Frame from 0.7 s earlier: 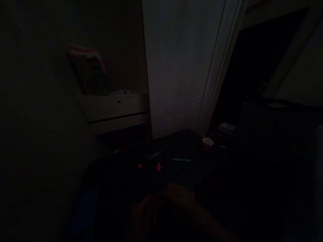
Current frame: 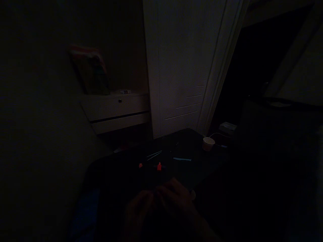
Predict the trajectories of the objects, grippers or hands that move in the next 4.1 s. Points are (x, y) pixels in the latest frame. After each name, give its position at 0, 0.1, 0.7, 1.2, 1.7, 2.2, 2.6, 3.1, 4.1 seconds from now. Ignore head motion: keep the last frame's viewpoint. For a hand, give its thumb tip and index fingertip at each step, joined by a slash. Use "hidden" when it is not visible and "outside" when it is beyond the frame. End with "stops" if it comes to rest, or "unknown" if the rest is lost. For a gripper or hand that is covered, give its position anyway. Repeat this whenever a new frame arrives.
small dark purple clay piece: (154, 192) (155, 192) (155, 196) (158, 193) hidden hidden hidden (160, 191) (156, 199)
left hand: (153, 194)/(155, 200) (154, 195)/(156, 198) (156, 194)/(155, 205) (157, 197)/(156, 203) (155, 193)/(157, 193) (147, 194)/(150, 194) (147, 194)/(149, 194) (153, 193)/(158, 197) (155, 205)/(155, 203)
right hand: (160, 193)/(155, 189) (160, 193)/(155, 191) (158, 197)/(153, 189) (161, 200)/(155, 199) (185, 168)/(184, 165) (195, 149)/(197, 146) (195, 147)/(196, 145) (169, 194)/(160, 188) (157, 204)/(157, 203)

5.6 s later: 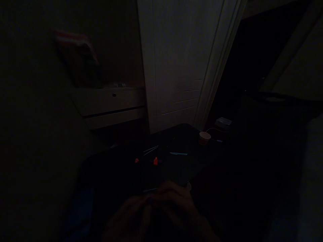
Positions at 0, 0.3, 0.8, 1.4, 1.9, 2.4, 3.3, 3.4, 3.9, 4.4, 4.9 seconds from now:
right hand: (156, 206)/(150, 200) (154, 217)/(144, 204) (151, 211)/(149, 200) (153, 204)/(150, 199) (150, 213)/(149, 205) (150, 211)/(147, 196) (154, 211)/(148, 202) (153, 211)/(149, 199) (147, 218)/(142, 205) (154, 215)/(147, 208) (150, 212)/(152, 201)

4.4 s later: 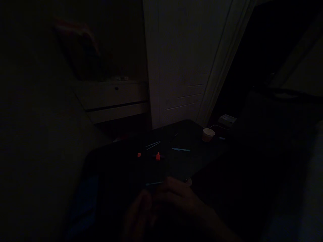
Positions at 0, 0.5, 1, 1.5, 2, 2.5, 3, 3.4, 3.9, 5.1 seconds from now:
small dark purple clay piece: (152, 196) (153, 195) (152, 192) (153, 195) (149, 192) (152, 185) (150, 185) (153, 185) (150, 193) (153, 199)
left hand: (145, 200)/(145, 198) (150, 197)/(154, 199) (154, 197)/(150, 192) (151, 213)/(151, 202) (142, 199)/(146, 192) (147, 197)/(148, 192) (144, 194)/(147, 184) (146, 194)/(149, 187) (147, 196)/(146, 194) (147, 204)/(148, 198)
right hand: (157, 208)/(149, 202) (152, 206)/(155, 195) (162, 196)/(156, 195) (156, 204)/(153, 195) (151, 203)/(142, 196) (151, 200)/(146, 192) (153, 199)/(146, 190) (156, 191)/(150, 191) (156, 203)/(150, 196) (161, 204)/(149, 197)

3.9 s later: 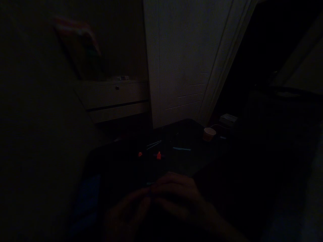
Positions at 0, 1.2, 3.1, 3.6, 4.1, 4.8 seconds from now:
small dark purple clay piece: (151, 192) (154, 198) (158, 191) (157, 191) (161, 189) (164, 188)
left hand: (148, 195)/(147, 193) (149, 203)/(149, 197) (157, 197)/(156, 194) (157, 194)/(157, 198) (160, 196)/(161, 191) (157, 192)/(158, 188)
right hand: (157, 202)/(151, 195) (162, 203)/(150, 196) (169, 197)/(159, 186) (164, 195)/(159, 188) (168, 196)/(161, 191) (169, 188)/(168, 185)

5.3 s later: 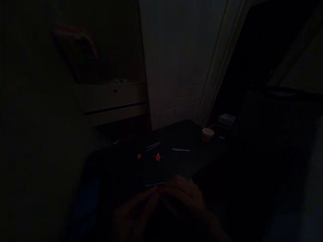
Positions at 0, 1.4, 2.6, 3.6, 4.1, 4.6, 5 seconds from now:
small dark purple clay piece: (158, 192) (157, 195) (155, 193) (158, 192) (159, 216) (160, 222) (158, 224)
left hand: (156, 197)/(156, 192) (153, 196)/(150, 193) (150, 194)/(148, 191) (151, 201)/(154, 198) (154, 212)/(155, 213) unknown
right hand: (164, 197)/(158, 191) (158, 195)/(158, 196) (158, 196)/(159, 191) (158, 195)/(157, 184) (160, 221)/(160, 209) (159, 234)/(159, 218) (159, 228)/(156, 222)

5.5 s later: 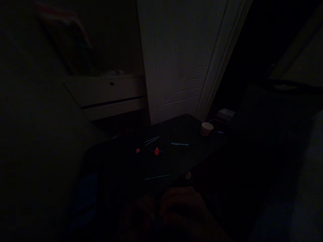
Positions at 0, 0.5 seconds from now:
small dark purple clay piece: (156, 222) (155, 210)
right hand: (157, 220)/(153, 221) (158, 206)/(158, 204)

